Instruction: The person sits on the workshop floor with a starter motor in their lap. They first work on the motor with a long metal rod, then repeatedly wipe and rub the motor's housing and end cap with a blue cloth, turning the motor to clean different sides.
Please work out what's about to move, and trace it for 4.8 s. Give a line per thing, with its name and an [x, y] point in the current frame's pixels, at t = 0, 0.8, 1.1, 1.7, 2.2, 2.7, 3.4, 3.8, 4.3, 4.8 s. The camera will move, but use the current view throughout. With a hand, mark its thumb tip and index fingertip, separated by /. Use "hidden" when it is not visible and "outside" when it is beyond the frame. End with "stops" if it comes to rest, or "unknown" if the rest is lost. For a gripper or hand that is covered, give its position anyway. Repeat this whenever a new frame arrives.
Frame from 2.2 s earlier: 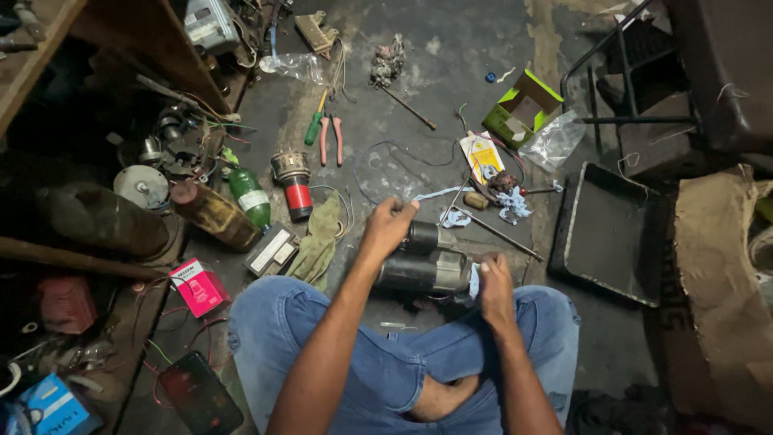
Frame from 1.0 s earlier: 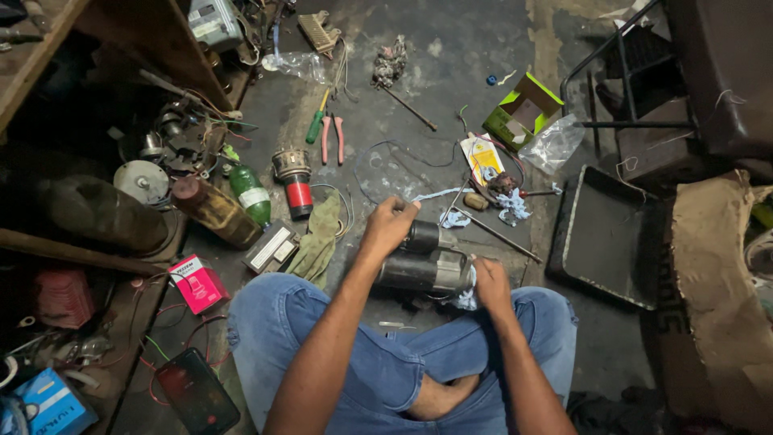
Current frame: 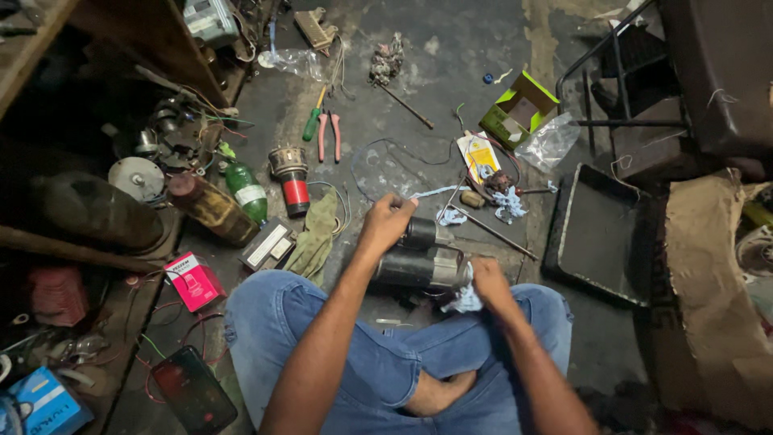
light blue wiping cloth: [466, 296] [463, 285] [479, 293] [463, 290] [476, 291] [460, 291] [459, 290] [473, 290] [489, 271] [462, 285]
right hand: [458, 259]/[461, 263] [473, 252]/[472, 263] [457, 272]/[451, 271] [479, 257]/[476, 268] [461, 260]/[466, 270] [473, 250]/[473, 271] [478, 259]/[475, 270] [463, 256]/[462, 272] [498, 252]/[507, 255] [473, 264]/[475, 253]

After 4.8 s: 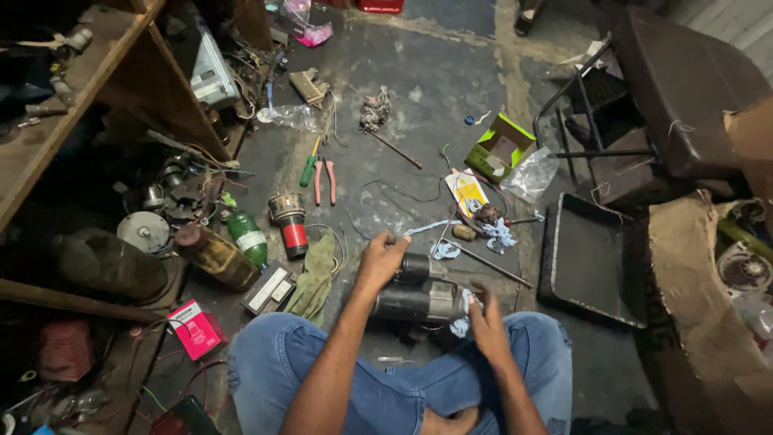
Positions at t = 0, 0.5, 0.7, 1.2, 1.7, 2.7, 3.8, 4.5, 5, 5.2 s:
light blue wiping cloth: [463, 319] [462, 321] [475, 322] [460, 317] [462, 320] [461, 322] [464, 321] [480, 297] [464, 325] [479, 309]
right hand: [472, 297]/[472, 286] [462, 282]/[459, 296] [455, 282]/[454, 297] [478, 289]/[478, 281] [464, 281]/[465, 297] [470, 302]/[467, 294] [472, 295]/[470, 293] [490, 271]/[488, 277] [457, 276]/[463, 294] [482, 264]/[494, 275]

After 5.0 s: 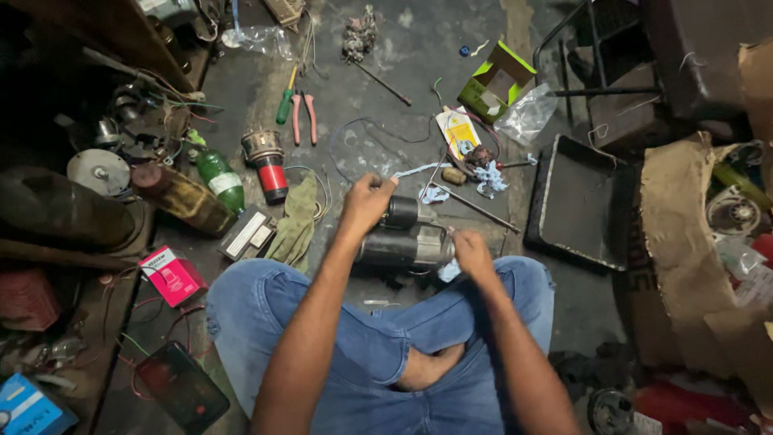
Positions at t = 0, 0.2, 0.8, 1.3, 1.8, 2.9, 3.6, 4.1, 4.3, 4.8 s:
black and silver starter motor: [402, 239] [403, 240] [386, 244] [390, 248] [385, 246] [389, 249] [386, 247] [393, 248] [404, 239] [393, 240]
light blue wiping cloth: [449, 268] [465, 253] [396, 243] [419, 242] [414, 239] [430, 242] [408, 234] [421, 233] [377, 241] [399, 244]
left hand: [393, 179]/[382, 185] [393, 181]/[382, 187] [363, 182]/[368, 192] [364, 182]/[374, 193] [358, 182]/[364, 190] [361, 189]/[373, 202] [363, 184]/[374, 197] [364, 183]/[371, 192] [363, 180]/[372, 193] [365, 181]/[377, 195]
right hand: [444, 220]/[450, 239] [470, 208]/[481, 219] [395, 271]/[393, 239] [414, 264]/[412, 244] [423, 249]/[427, 231] [435, 256]/[437, 238] [407, 243]/[409, 229] [431, 244]/[436, 228] [375, 259]/[377, 240] [398, 254]/[402, 234]

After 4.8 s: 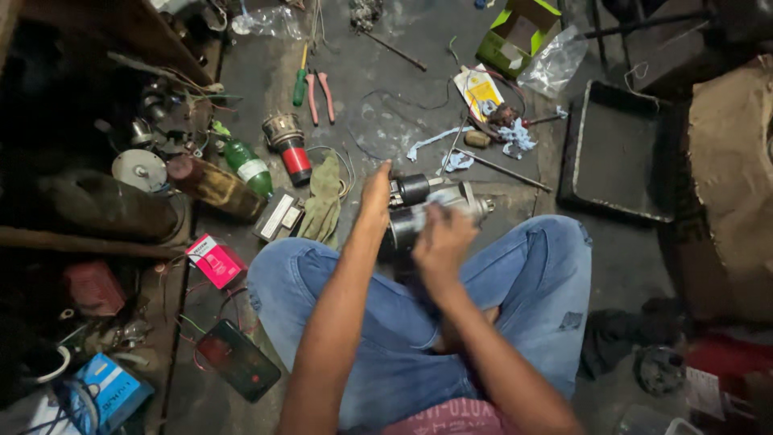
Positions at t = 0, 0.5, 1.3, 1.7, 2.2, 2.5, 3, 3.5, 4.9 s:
black and silver starter motor: [420, 211] [426, 216] [439, 210] [425, 220] [428, 218] [436, 211] [441, 209] [449, 206] [425, 214]
light blue wiping cloth: [426, 214] [497, 195] [396, 204] [439, 203] [463, 203] [407, 222] [402, 221] [405, 215] [424, 196]
left hand: [387, 155]/[401, 168] [390, 153]/[402, 164] [390, 152]/[405, 169] [389, 153]/[406, 167] [387, 154]/[401, 165] [385, 150]/[398, 166] [394, 150]/[398, 165] [401, 149]/[409, 165] [225, 320]/[192, 292]
right hand: [426, 224]/[428, 203] [523, 168]/[522, 159] [407, 248]/[394, 206] [451, 243]/[439, 205] [469, 243]/[462, 209] [417, 268]/[401, 235] [407, 260]/[398, 236] [419, 245]/[412, 223] [432, 211]/[437, 198]

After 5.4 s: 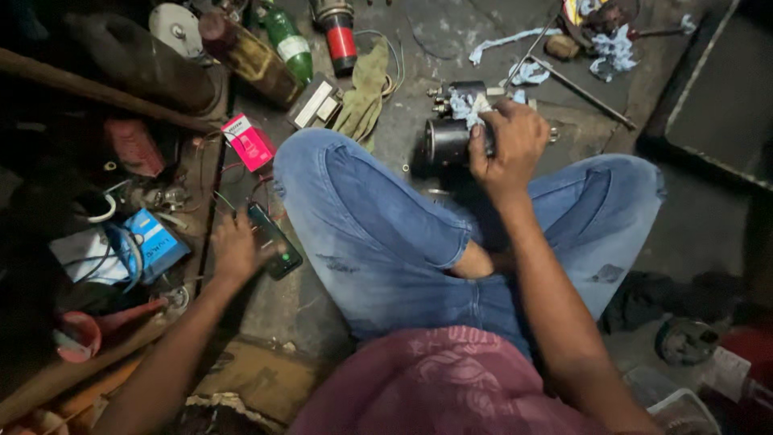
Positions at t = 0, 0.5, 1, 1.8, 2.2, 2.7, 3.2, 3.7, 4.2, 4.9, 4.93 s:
black and silver starter motor: [466, 133] [469, 132] [468, 136] [479, 140] [483, 143] [491, 129] [513, 133] [507, 131] [492, 139] [485, 149] [484, 149]
light blue wiping cloth: [469, 109] [474, 108] [471, 109] [483, 113] [502, 119] [461, 132] [451, 138] [443, 131] [461, 67] stops
left hand: [280, 248]/[241, 203] [276, 265]/[243, 200] [262, 179]/[251, 160] [450, 75]/[472, 89] [443, 86]/[467, 101] [444, 79]/[467, 92] [447, 74]/[468, 91] [449, 73]/[471, 89] [458, 79]/[482, 85] stops
right hand: [475, 130]/[485, 115] [479, 129]/[490, 113] [476, 132]/[488, 116] [487, 125]/[501, 130] [488, 148]/[496, 133] [463, 149]/[471, 136] [459, 138]/[462, 119] [453, 133]/[453, 111] [470, 50]/[479, 51] [458, 121]/[464, 89] [459, 119]/[466, 88]

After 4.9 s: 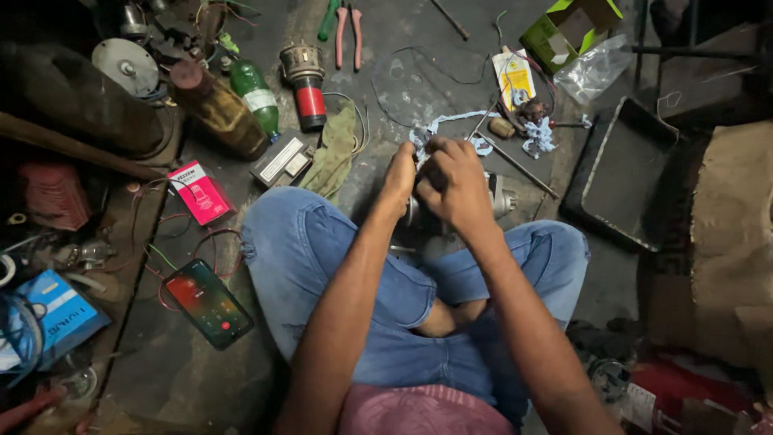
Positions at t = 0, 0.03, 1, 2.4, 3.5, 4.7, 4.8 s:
black and silver starter motor: [435, 208] [434, 208] [433, 203] [432, 214] [468, 199] [438, 205] [435, 202]
light blue wiping cloth: [422, 141] [421, 141] [420, 141] [422, 147] [419, 165] [443, 181] [467, 200]
right hand: [420, 185]/[428, 157] [421, 183]/[428, 156] [434, 149]/[439, 136] [423, 166]/[433, 157] [418, 193]/[426, 173] [458, 188]/[460, 174] [486, 166]/[484, 155]

